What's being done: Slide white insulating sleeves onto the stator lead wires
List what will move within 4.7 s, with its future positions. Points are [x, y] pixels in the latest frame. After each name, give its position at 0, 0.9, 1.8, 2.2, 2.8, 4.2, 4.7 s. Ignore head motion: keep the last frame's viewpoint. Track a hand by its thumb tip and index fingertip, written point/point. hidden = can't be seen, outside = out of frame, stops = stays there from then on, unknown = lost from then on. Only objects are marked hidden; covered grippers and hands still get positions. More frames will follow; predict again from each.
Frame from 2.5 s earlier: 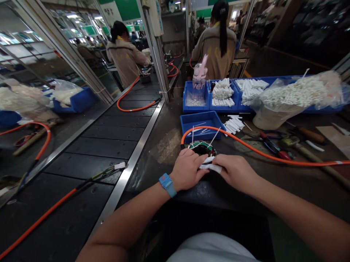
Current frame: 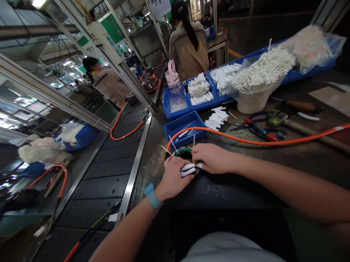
white cable tie: hidden hidden hidden hidden [207, 183] [200, 186] [195, 171]
left hand: [192, 176]/[193, 168] [190, 174]/[192, 157] [192, 171]/[195, 160] stops
right hand: [200, 163]/[197, 167] [202, 174]/[194, 172] [223, 128]/[218, 128] [273, 89]/[271, 86] [240, 220]/[231, 219] [215, 204]/[205, 204] [196, 176]/[196, 174]

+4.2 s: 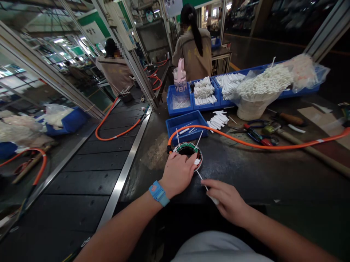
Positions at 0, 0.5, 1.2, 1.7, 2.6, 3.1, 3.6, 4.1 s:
white cable tie: [202, 179] [197, 166] [199, 166] [198, 166] [199, 162] [198, 160] hidden hidden
left hand: [195, 165]/[197, 155] [193, 164]/[198, 155] [195, 167]/[200, 159] [195, 167]/[200, 160] [195, 167]/[200, 159] [194, 167]/[199, 155] [193, 167]/[193, 160] [194, 167]/[192, 166]
right hand: [215, 196]/[206, 196] [197, 170]/[197, 168] [198, 171]/[204, 167] [197, 173]/[205, 168] [197, 167]/[203, 165] [196, 169]/[199, 172] [194, 168]/[192, 163] [190, 154]/[193, 158]

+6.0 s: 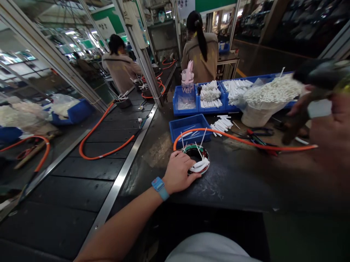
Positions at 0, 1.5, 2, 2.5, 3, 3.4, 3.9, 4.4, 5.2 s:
wooden-handled mallet: [312, 98] [240, 163] [266, 159] stops
white cable tie: hidden hidden hidden [256, 121] [221, 182] [219, 187] [220, 187] [210, 169] [207, 166]
left hand: [202, 176]/[196, 168] [196, 173]/[199, 159] [201, 169]/[206, 156] [202, 171]/[206, 159] [202, 170]/[205, 160] [202, 170]/[204, 159] [202, 169]/[205, 158] [203, 170]/[209, 163] [204, 170]/[210, 163]
right hand: [305, 107]/[293, 104] [228, 169]/[219, 156] [272, 122]/[276, 115] [272, 131]/[268, 125] [248, 223]/[238, 217] [248, 224]/[236, 217] [250, 230]/[238, 219] [211, 174]/[210, 171] [208, 168]/[209, 169]

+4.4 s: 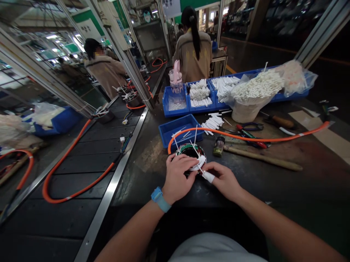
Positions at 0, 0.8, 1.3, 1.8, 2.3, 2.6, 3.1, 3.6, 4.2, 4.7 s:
stator with orange cable: [191, 157] [190, 158] [192, 161] [190, 158] [190, 160] [194, 158] [198, 157] stops
white cable tie: [201, 170] [199, 167] hidden hidden hidden hidden [198, 151] stops
white cable tie: hidden hidden hidden hidden hidden hidden hidden [260, 106] [215, 191] [213, 192]
left hand: [195, 171]/[200, 164] [196, 172]/[202, 164] [197, 174]/[197, 167] [204, 176]/[193, 170] [195, 179]/[195, 164] [204, 176]/[196, 166] [197, 167]/[197, 169] [198, 168]/[200, 166] [198, 171]/[203, 162] [197, 173]/[203, 160]
right hand: [203, 175]/[202, 172] [199, 169]/[201, 170] [202, 137]/[203, 141] [196, 162]/[199, 164] [194, 158]/[197, 161] [195, 148]/[196, 152] [269, 95]/[273, 90] [274, 112]/[278, 106] [248, 230]/[236, 226] [244, 237]/[233, 234]

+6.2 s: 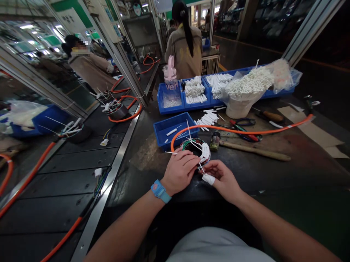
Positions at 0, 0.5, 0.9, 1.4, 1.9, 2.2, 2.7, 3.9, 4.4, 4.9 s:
stator with orange cable: [195, 154] [194, 153] [191, 154] [191, 153] [191, 154] [190, 155] [192, 156] [191, 164] stops
blue-handled scissors: [243, 122] [243, 122] [243, 122] [243, 122] [243, 122] [243, 122] [243, 122] [243, 122] [252, 123] [241, 156]
white cable tie: [202, 169] [200, 162] hidden hidden hidden hidden hidden hidden hidden hidden
left hand: [196, 166]/[202, 161] [195, 166]/[201, 159] [197, 173]/[193, 160] [203, 174]/[194, 155] [202, 172]/[194, 163] [202, 172]/[194, 164] [195, 171]/[194, 154] [185, 179]/[190, 169] stops
right hand: [203, 177]/[206, 169] [200, 165]/[202, 166] [197, 154]/[202, 158] [195, 161]/[197, 161] [196, 155]/[199, 159] [195, 156]/[197, 158] [251, 133]/[248, 127] [246, 128]/[232, 123] [261, 124]/[241, 116] [239, 150]/[233, 144]

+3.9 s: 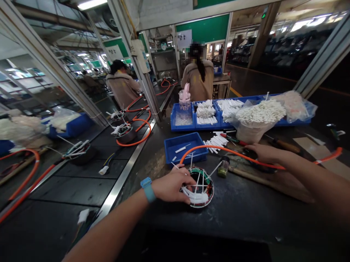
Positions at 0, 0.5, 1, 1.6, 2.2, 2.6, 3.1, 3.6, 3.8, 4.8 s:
blue-handled scissors: [250, 151] [265, 154] [250, 195] [249, 221] [238, 210] [234, 200] [227, 189] [211, 186] [217, 185] [221, 185]
left hand: [192, 205]/[197, 194] [191, 206]/[196, 193] [192, 204]/[196, 193] [207, 187]/[209, 186] [206, 185]/[206, 186] [216, 175]/[219, 166] [190, 164]/[192, 153] [189, 163]/[191, 165] [180, 160]/[182, 152] [181, 167]/[182, 166]
right hand: [259, 156]/[244, 148] [276, 154]/[253, 142] [252, 181]/[244, 172] [252, 214]/[235, 203] [243, 199]/[230, 194] [236, 193]/[226, 183] [231, 182]/[221, 174] [219, 176]/[211, 172] [227, 177]/[216, 172] [234, 179]/[221, 175]

